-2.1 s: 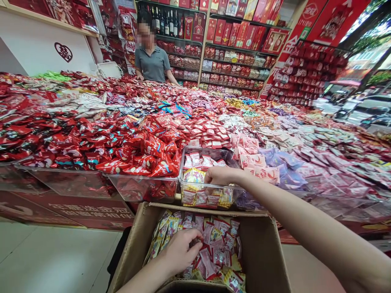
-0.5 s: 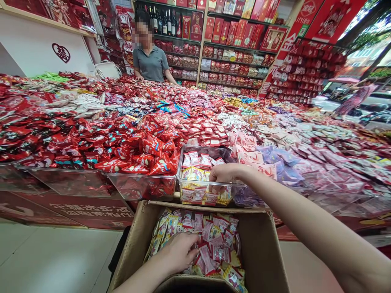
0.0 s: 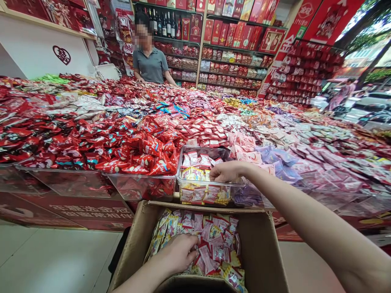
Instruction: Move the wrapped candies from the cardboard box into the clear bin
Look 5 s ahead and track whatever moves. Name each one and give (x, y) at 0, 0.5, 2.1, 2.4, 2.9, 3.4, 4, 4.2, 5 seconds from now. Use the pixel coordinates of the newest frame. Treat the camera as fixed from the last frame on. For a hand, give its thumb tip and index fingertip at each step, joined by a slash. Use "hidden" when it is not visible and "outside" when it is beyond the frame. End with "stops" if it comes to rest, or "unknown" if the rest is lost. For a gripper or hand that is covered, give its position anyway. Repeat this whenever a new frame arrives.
pink and white wrapped candy: hidden hidden (202, 226) (206, 227) (204, 242) (237, 170) (223, 187) (221, 190) (220, 194)
left hand: (197, 253)/(198, 251) (195, 255)/(196, 253) (196, 230)/(201, 227) (208, 228)/(203, 224) (209, 250)/(209, 219) (211, 246)/(213, 232) (206, 244)/(209, 237) (206, 244)/(209, 237) (205, 249)/(208, 240)
right hand: (217, 184)/(217, 188) (209, 190)/(207, 189) (216, 229)/(212, 227) (207, 230)/(208, 233) (207, 249)/(202, 234) (251, 172)/(246, 168) (230, 184)/(225, 187) (224, 192)/(225, 192) (226, 182)/(222, 181)

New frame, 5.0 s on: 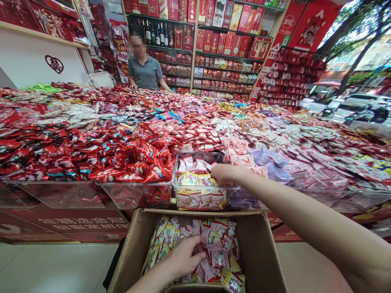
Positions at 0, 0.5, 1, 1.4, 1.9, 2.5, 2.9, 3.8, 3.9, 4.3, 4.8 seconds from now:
left hand: (204, 256)/(207, 247) (203, 260)/(208, 252) (204, 263)/(207, 253) (204, 265)/(207, 254) (203, 268)/(206, 255) (203, 271)/(204, 256) (203, 271)/(204, 256) (204, 272)/(200, 263) (203, 272)/(200, 263) (205, 275)/(200, 265) (202, 273)/(199, 265)

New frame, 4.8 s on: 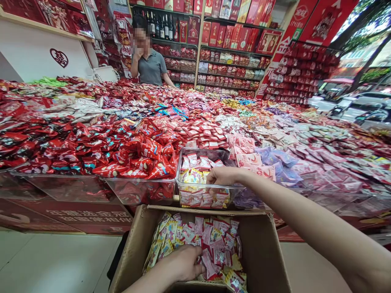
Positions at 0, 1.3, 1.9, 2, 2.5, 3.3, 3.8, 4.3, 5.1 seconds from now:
pink and white wrapped candy: hidden hidden (195, 231) (198, 234) (213, 238) (223, 183) (223, 187) hidden hidden
left hand: (204, 270)/(201, 261) (200, 275)/(199, 268) (195, 241)/(193, 222) (200, 250)/(200, 231) (214, 244)/(211, 241) (204, 237)/(205, 235) (204, 240)/(207, 239) (205, 244)/(208, 243) (205, 250)/(208, 246)
right hand: (211, 195)/(210, 192) (206, 240)/(201, 240) (207, 235)/(200, 231) (211, 236)/(205, 236) (223, 237)/(220, 238) (232, 190)/(228, 190) (222, 202)/(223, 195) (211, 188)/(211, 187) (212, 198)/(211, 192)

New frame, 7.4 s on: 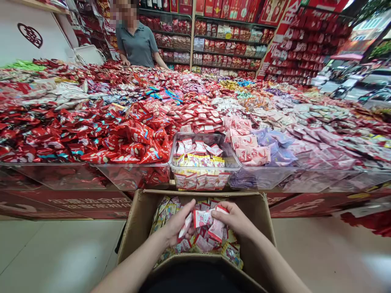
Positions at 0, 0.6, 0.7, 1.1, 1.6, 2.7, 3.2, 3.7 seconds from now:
pink candy packet with red edges: (218, 225) (219, 207) (212, 206) (208, 218) (207, 212) (180, 148) (184, 148) (184, 148)
pink candy packet with red edges: (202, 218) (203, 209) (198, 207) (195, 210) (193, 208) hidden hidden hidden
pink candy packet with red edges: (185, 225) (192, 218) (190, 217) (189, 233) (187, 218) hidden hidden hidden
left hand: (198, 208)/(198, 217) (210, 222)/(207, 207) (207, 219)/(203, 205) (200, 206)/(202, 205) (203, 215)/(203, 207) unknown
right hand: (212, 213)/(215, 217) (212, 210)/(218, 196) (212, 211)/(215, 197) (218, 221)/(210, 214) (214, 216)/(212, 211) (181, 147)/(179, 148) (203, 139)/(202, 141) (208, 146)/(206, 148)

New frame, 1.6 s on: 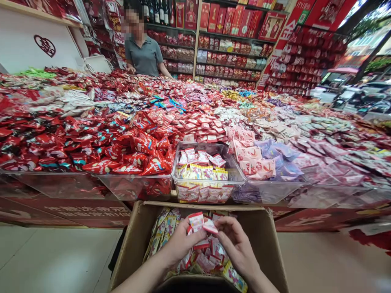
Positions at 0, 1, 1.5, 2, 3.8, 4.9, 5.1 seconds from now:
pink candy packet with red edges: (210, 226) (182, 156) (187, 156) stops
pink candy packet with red edges: (189, 233) hidden hidden hidden hidden (201, 231) (202, 232)
right hand: (218, 232)/(216, 227) (184, 156)/(182, 157) (207, 149)/(205, 150) (212, 155)/(210, 157) (215, 154)/(212, 156) (204, 236)/(207, 241) (205, 240)/(207, 235)

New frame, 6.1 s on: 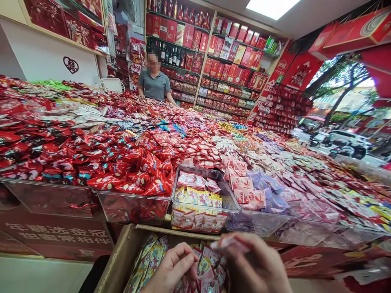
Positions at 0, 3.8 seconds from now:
right hand: (235, 237)/(231, 226) (222, 207)/(218, 209)

